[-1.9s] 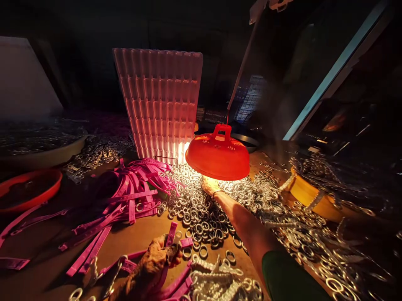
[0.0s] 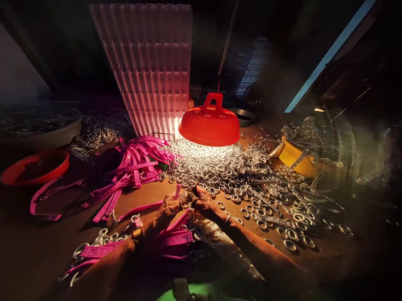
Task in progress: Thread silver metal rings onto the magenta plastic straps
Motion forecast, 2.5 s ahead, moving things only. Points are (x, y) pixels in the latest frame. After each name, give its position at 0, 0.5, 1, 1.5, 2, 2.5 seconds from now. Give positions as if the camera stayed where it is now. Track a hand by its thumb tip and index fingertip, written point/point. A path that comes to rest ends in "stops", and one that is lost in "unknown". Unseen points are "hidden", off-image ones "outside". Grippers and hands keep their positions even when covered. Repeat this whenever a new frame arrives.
magenta plastic strap: (177, 194) (178, 193) (178, 191) (178, 197) (183, 205) (192, 241)
silver metal ring: hidden (199, 171) (188, 184) (187, 189) (190, 205) hidden
right hand: (189, 196)/(192, 198) (201, 165)/(203, 167) (187, 184)/(188, 184) (188, 187)/(191, 188) (187, 210)/(186, 201) (193, 247)/(190, 244)

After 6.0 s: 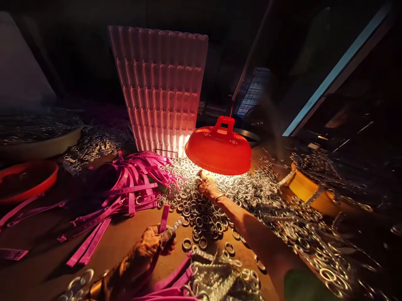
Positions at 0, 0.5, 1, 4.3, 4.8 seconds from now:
magenta plastic strap: hidden hidden (167, 237) outside outside
silver metal ring: (201, 174) (199, 175) (193, 216) outside hidden
right hand: (198, 181)/(195, 178) (201, 182)/(195, 180) (191, 216)/(190, 220) unknown

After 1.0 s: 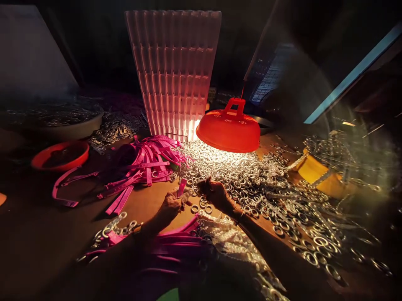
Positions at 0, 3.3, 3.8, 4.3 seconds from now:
magenta plastic strap: (180, 191) (196, 243) (196, 251) (184, 238)
silver metal ring: (201, 185) (210, 240) hidden hidden
left hand: (192, 195)/(191, 197) (213, 234)/(204, 245) (211, 258)/(203, 274) (191, 242)/(183, 240)

